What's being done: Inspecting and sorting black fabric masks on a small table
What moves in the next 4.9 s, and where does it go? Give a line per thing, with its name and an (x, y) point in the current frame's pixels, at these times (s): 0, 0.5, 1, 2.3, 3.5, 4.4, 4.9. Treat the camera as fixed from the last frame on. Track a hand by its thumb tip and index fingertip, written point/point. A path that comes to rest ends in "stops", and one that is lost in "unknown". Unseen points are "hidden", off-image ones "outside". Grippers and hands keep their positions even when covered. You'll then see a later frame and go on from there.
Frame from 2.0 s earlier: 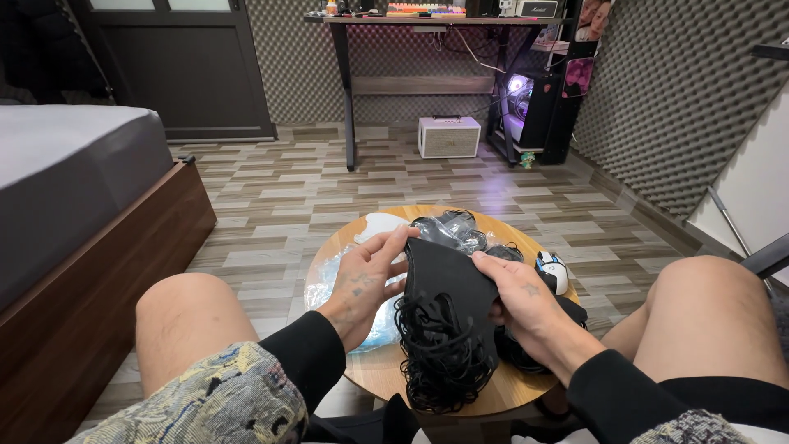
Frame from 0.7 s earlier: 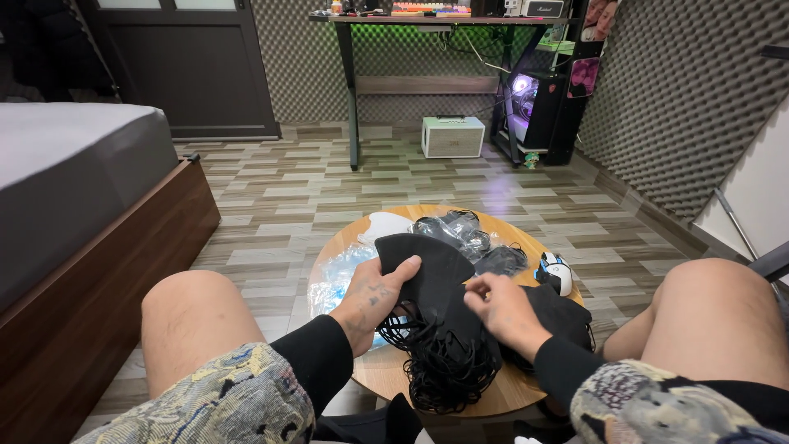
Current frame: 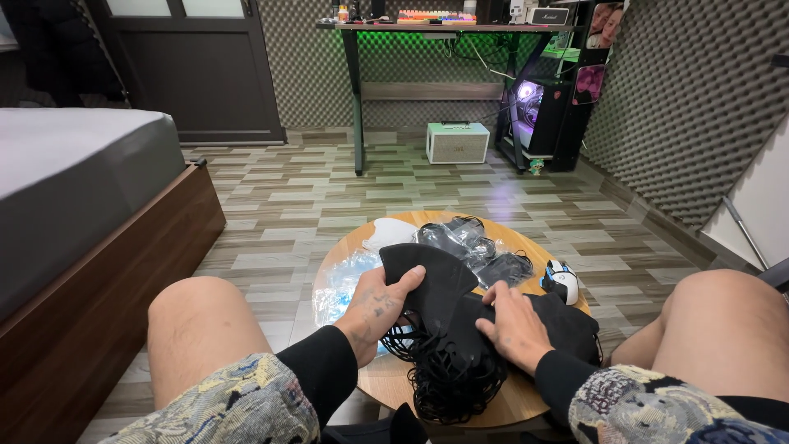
stack of black fabric masks: (429, 281) (416, 276) (412, 272) (448, 286) (457, 294) (430, 275) (427, 275)
black fabric mask: (469, 328) (467, 305) (506, 301) (458, 292) hidden hidden hidden
left hand: (421, 269)/(426, 278) (424, 265)/(418, 278) (411, 252)/(409, 270) (444, 251)/(452, 280) (459, 264)/(459, 282) (417, 264)/(422, 277) (420, 265)/(422, 275)
right hand: (480, 324)/(489, 307) (499, 289)/(503, 283) (532, 269)/(529, 272) (472, 257)/(466, 266) (476, 263)/(465, 272) (463, 333)/(469, 317) (480, 319)/(489, 306)

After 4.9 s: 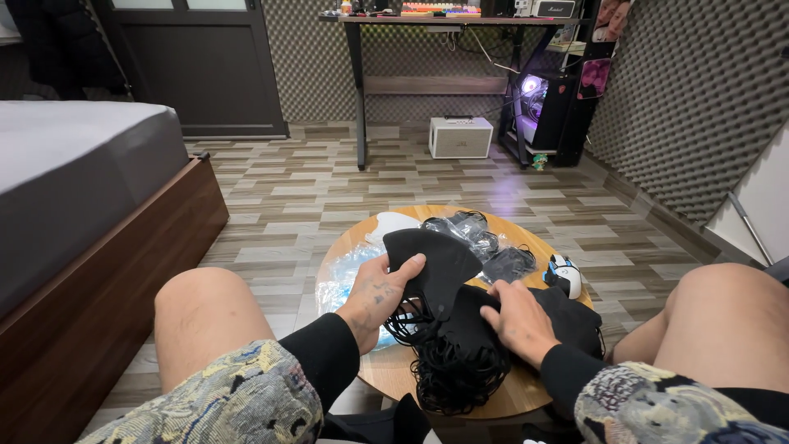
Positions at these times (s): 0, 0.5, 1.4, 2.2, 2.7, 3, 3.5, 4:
stack of black fabric masks: (432, 265) (427, 263) (443, 279) (454, 280) (456, 279) (455, 276) (452, 278) (431, 258)
black fabric mask: (471, 316) (488, 287) (460, 277) (456, 285) hidden hidden hidden hidden
left hand: (424, 255)/(426, 266) (427, 253)/(423, 261) (440, 268)/(449, 279) (451, 247)/(449, 256) (428, 224)/(434, 223) (423, 216)/(433, 219) (453, 253)/(449, 266) (424, 247)/(424, 261)
right hand: (483, 311)/(492, 299) (513, 272)/(512, 264) (482, 263)/(490, 267) (472, 254)/(471, 260) (481, 254)/(470, 270) (478, 253)/(467, 266) (475, 246)/(466, 258) (466, 312)/(471, 300)

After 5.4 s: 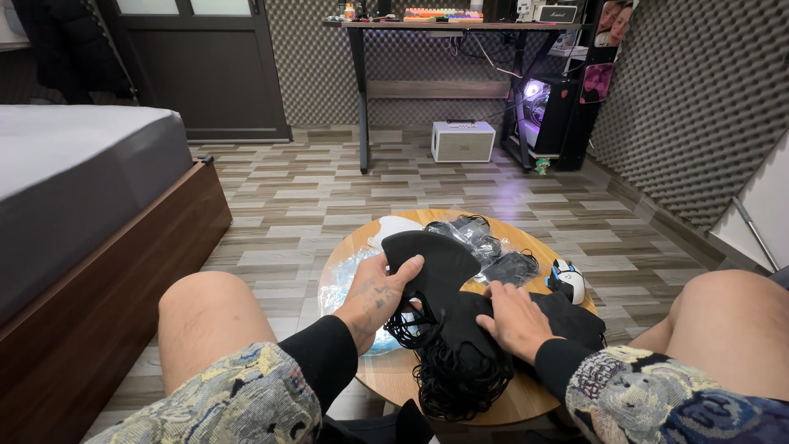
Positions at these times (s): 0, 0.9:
black fabric mask: (469, 321) (485, 306)
right hand: (478, 318)/(488, 302) (518, 283)/(511, 279)

